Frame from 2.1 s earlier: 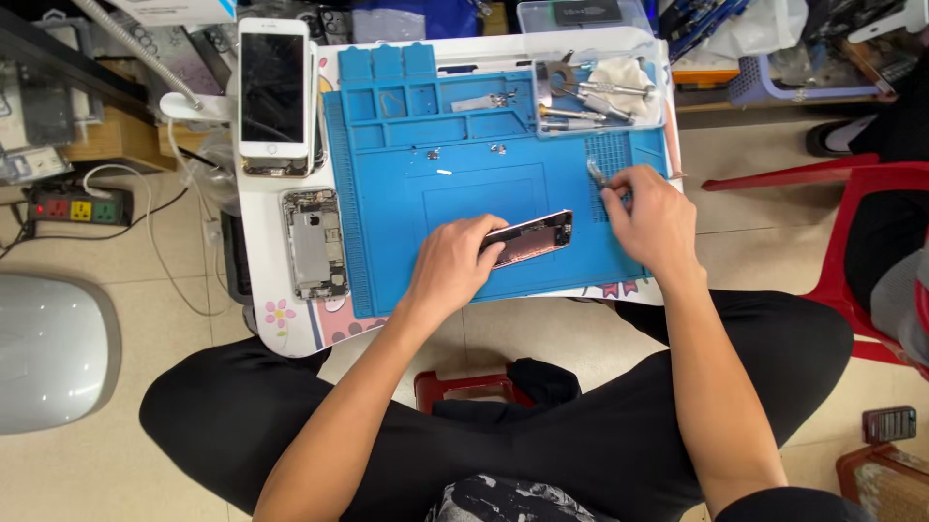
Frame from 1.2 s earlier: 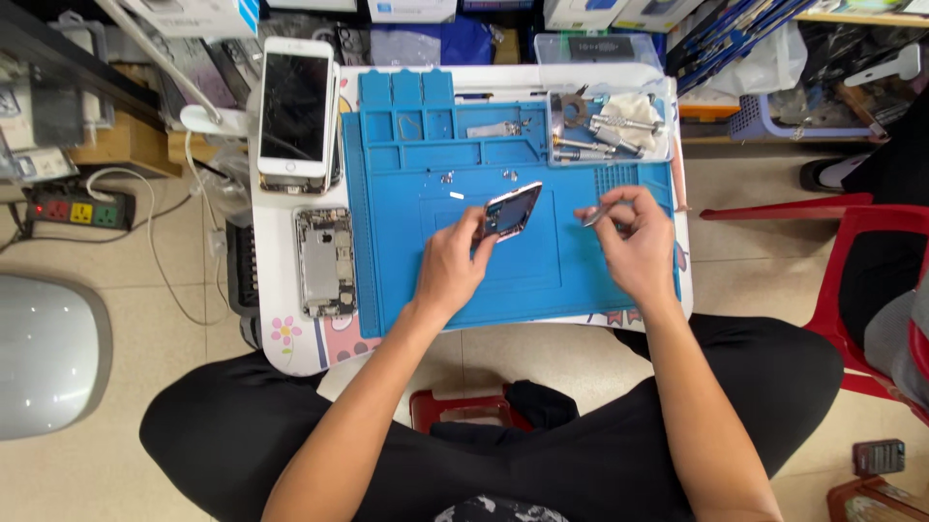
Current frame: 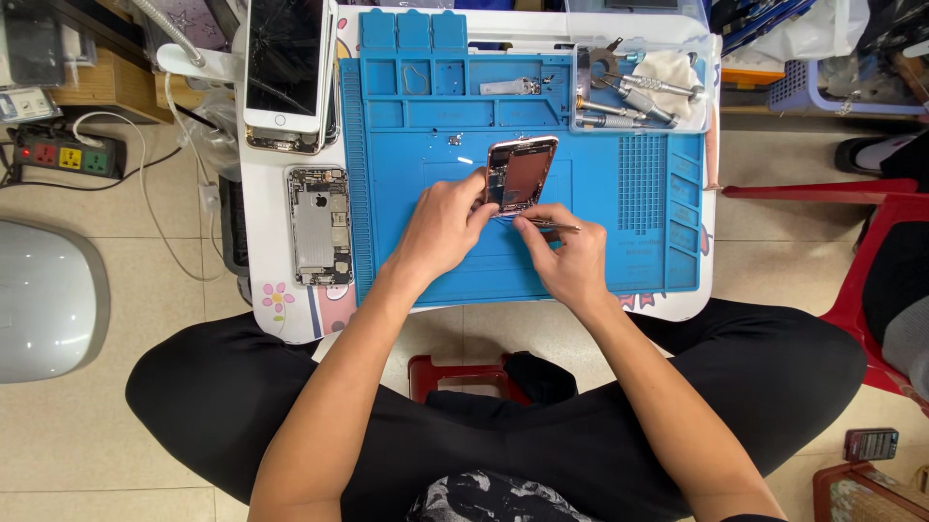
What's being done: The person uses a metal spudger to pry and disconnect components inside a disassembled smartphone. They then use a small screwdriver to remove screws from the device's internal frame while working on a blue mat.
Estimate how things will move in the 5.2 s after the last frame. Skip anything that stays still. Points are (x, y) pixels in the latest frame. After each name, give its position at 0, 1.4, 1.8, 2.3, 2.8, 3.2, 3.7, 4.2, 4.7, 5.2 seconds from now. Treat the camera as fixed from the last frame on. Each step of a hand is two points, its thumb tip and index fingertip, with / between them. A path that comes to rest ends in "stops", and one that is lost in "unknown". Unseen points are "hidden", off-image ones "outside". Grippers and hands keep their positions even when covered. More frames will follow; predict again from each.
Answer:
opened rose-gold phone housing: (520, 175) (522, 182) (513, 176) (494, 181) (498, 183) (505, 185) (501, 183) (506, 182) (514, 183) (500, 181)
curved metal tweezers: (547, 223) (536, 227) (533, 226) (532, 227) (527, 226) (522, 228) (525, 237) (522, 245) (516, 253) (630, 229)
left hand: (493, 205)/(491, 201) (483, 212)/(491, 210) (495, 207)/(487, 210) (495, 208)/(486, 211) (490, 210)/(484, 211) stops
right hand: (523, 217)/(522, 215) (512, 220)/(512, 220) (509, 219)/(510, 217) (508, 219)/(510, 220) (507, 221)/(508, 223) (507, 221)/(507, 223) (508, 227)/(498, 228) (503, 235)/(494, 235) (501, 236)/(493, 238) (599, 207)/(583, 207)

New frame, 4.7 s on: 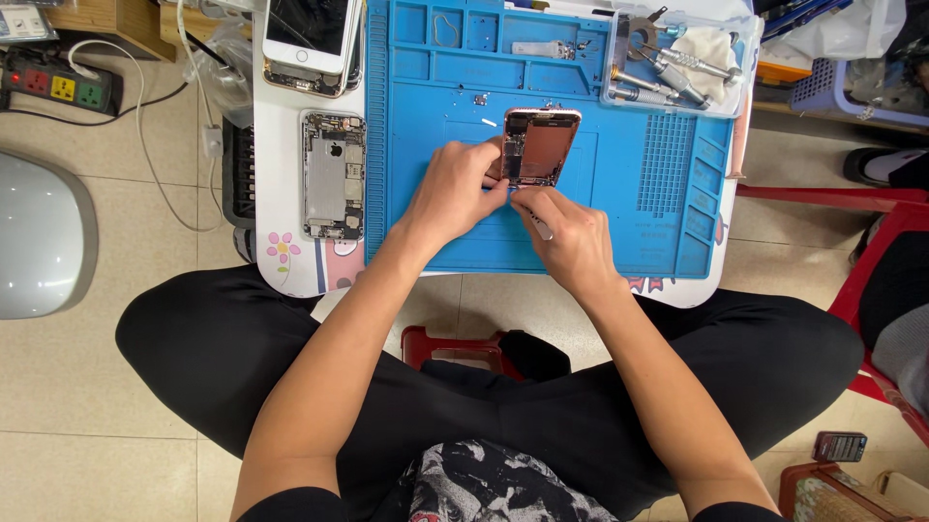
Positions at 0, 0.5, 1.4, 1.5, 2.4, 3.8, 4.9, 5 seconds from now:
opened rose-gold phone housing: (540, 148) (524, 145) (545, 135) (544, 135) (553, 143) (552, 141) (548, 129) (548, 128)
curved metal tweezers: (536, 220) (662, 201) (703, 139) (685, 146) (650, 146) (656, 142) (594, 207) (568, 209)
left hand: (516, 173)/(498, 180) (513, 175)/(498, 174) (510, 180)/(520, 132) (510, 180)/(518, 136) (508, 181)/(523, 144) stops
right hand: (521, 202)/(513, 203) (633, 175)/(615, 175) (680, 137)/(661, 128) (661, 134)/(652, 123) (629, 137)/(624, 134) (637, 136)/(632, 130) (557, 195)/(556, 190) (544, 201)/(537, 193)

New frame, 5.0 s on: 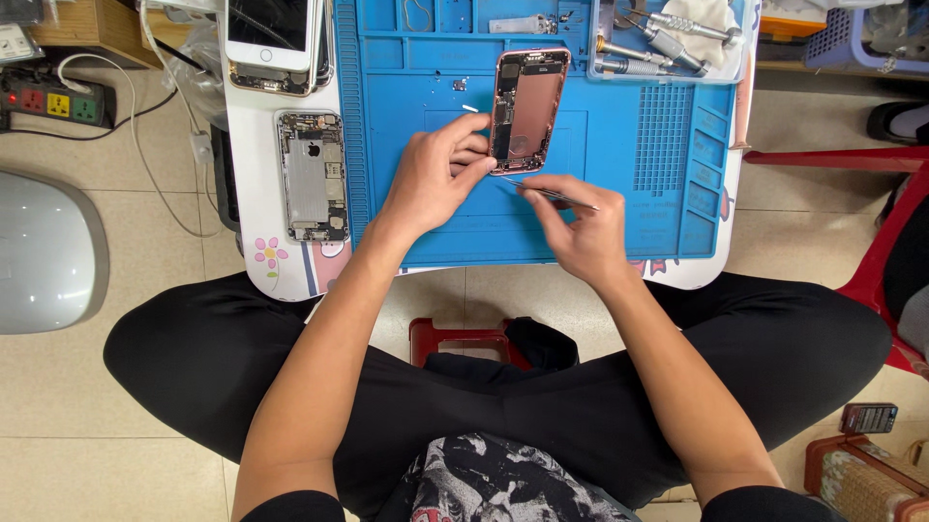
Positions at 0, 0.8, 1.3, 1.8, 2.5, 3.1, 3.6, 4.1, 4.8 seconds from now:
opened rose-gold phone housing: (527, 112) (529, 121) (531, 124) (530, 123) (517, 133) stops
curved metal tweezers: (553, 196) (538, 198) (534, 199) (534, 200) stops
left hand: (489, 163)/(502, 128) (488, 166)/(498, 142) (490, 166)/(500, 144) (492, 168)/(499, 144) (493, 167)/(495, 151) (504, 163)/(495, 159) (507, 164)/(495, 165) (500, 163)/(496, 158) (498, 164)/(496, 155)
right hand: (528, 189)/(520, 182) (517, 187)/(508, 183) (518, 186)/(506, 183) (517, 189)/(506, 184) (520, 190)/(509, 186) (516, 194)/(507, 190) (518, 192)/(507, 188) (516, 198)/(507, 197) (515, 201)/(509, 199)

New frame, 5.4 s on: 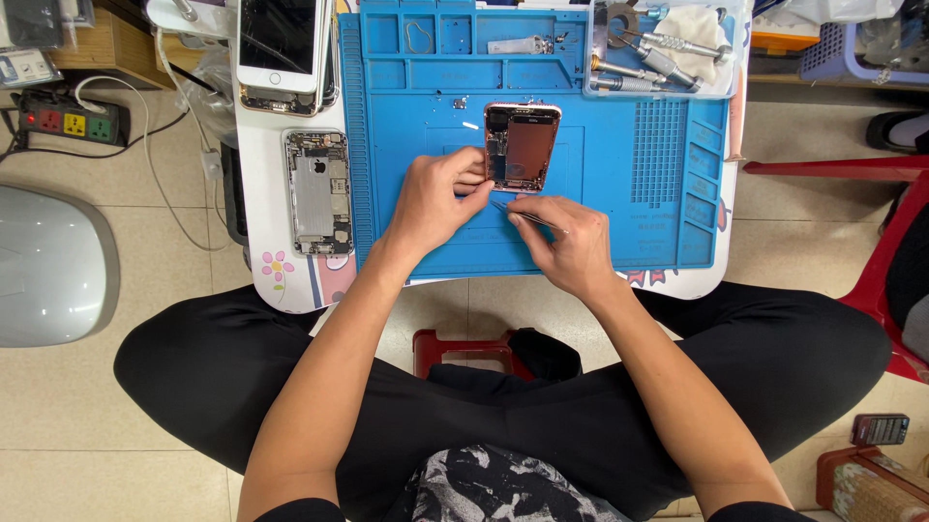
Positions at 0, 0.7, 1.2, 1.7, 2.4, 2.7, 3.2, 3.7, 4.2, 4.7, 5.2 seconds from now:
opened rose-gold phone housing: (521, 148) (521, 148) (522, 146) (521, 144) (520, 142) (521, 142) (494, 125) (550, 148) (487, 135) (510, 112) (502, 128)
curved metal tweezers: (531, 218) (528, 213) (528, 214) (533, 213) (532, 213) (535, 213) (604, 194) (643, 199) (603, 166) (620, 163) (607, 175)
left hand: (495, 178)/(495, 170) (497, 178)/(497, 170) (494, 179)/(495, 169) (493, 180)/(497, 167) (493, 179)/(494, 169) (494, 180)/(496, 167) (493, 195)/(489, 166) (506, 220)/(507, 177) (522, 214)/(510, 211) (542, 186)/(524, 180) (526, 207)/(507, 203)
right hand: (514, 209)/(508, 209) (515, 209)/(509, 207) (514, 207)/(507, 207) (513, 208)/(506, 203) (512, 206)/(504, 202) (515, 206)/(506, 201) (590, 171)/(578, 154) (597, 185)/(610, 165) (547, 163)/(553, 144) (564, 148)/(571, 134) (553, 166)/(564, 151)

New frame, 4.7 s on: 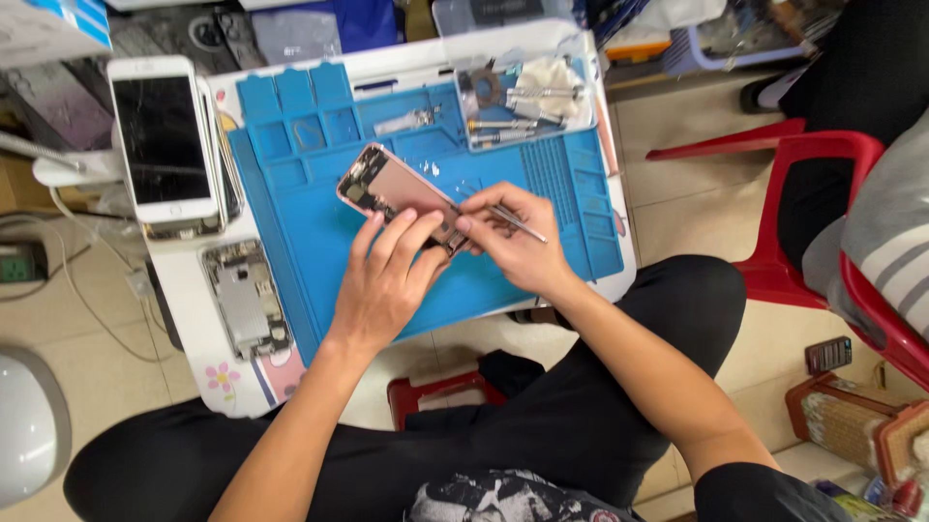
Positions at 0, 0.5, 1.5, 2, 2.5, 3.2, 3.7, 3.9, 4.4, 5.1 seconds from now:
opened rose-gold phone housing: (405, 200) (402, 214) (370, 235) (385, 239) (386, 226) (389, 216) (389, 215) (390, 216) (382, 213) (382, 210)
curved metal tweezers: (511, 220) (504, 231) (487, 263) (474, 250) (454, 252) (452, 263) (454, 264) (450, 264) (475, 269) (462, 264)
left hand: (451, 254)/(434, 254) (441, 277)/(422, 279) (369, 246)/(359, 229) (389, 237)/(376, 231) (404, 232)/(393, 223) (410, 235)/(401, 226) (411, 237)/(400, 226) (412, 235)/(401, 224) (399, 239)/(394, 232) (405, 241)/(396, 232)
right hand: (460, 219)/(463, 205) (457, 233)/(464, 217) (459, 263)/(451, 249) (445, 249)/(443, 251) (434, 243)/(422, 244) (429, 252)/(418, 256) (431, 253)/(420, 259) (428, 254)/(419, 258) (450, 266)/(445, 259) (435, 263)/(435, 267)

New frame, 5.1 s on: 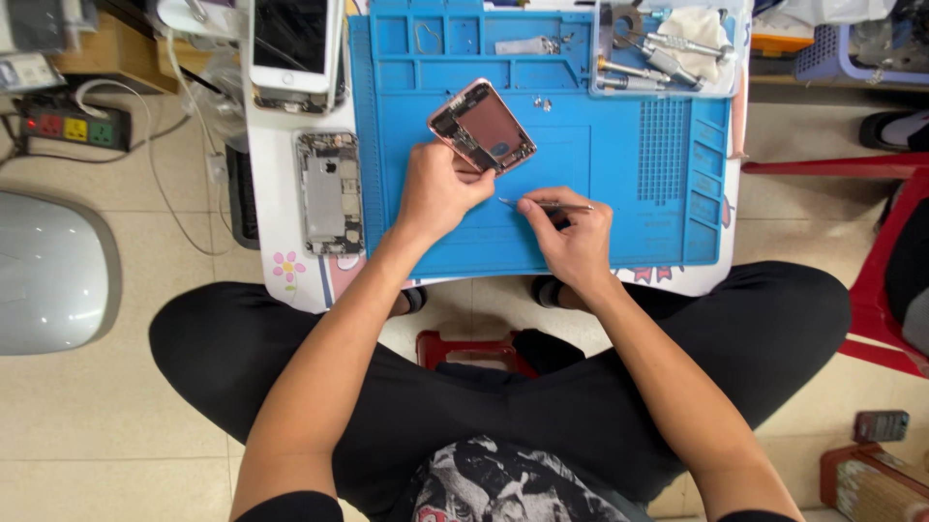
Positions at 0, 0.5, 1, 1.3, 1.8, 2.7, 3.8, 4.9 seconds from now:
curved metal tweezers: (553, 206) (559, 198) (545, 204) (549, 203) (549, 203) (540, 194) stops
right hand: (523, 198)/(523, 202) (532, 191)/(529, 196) (524, 199)/(524, 198) (525, 197)/(523, 198) (525, 196)/(523, 197) (518, 182)/(512, 183) stops

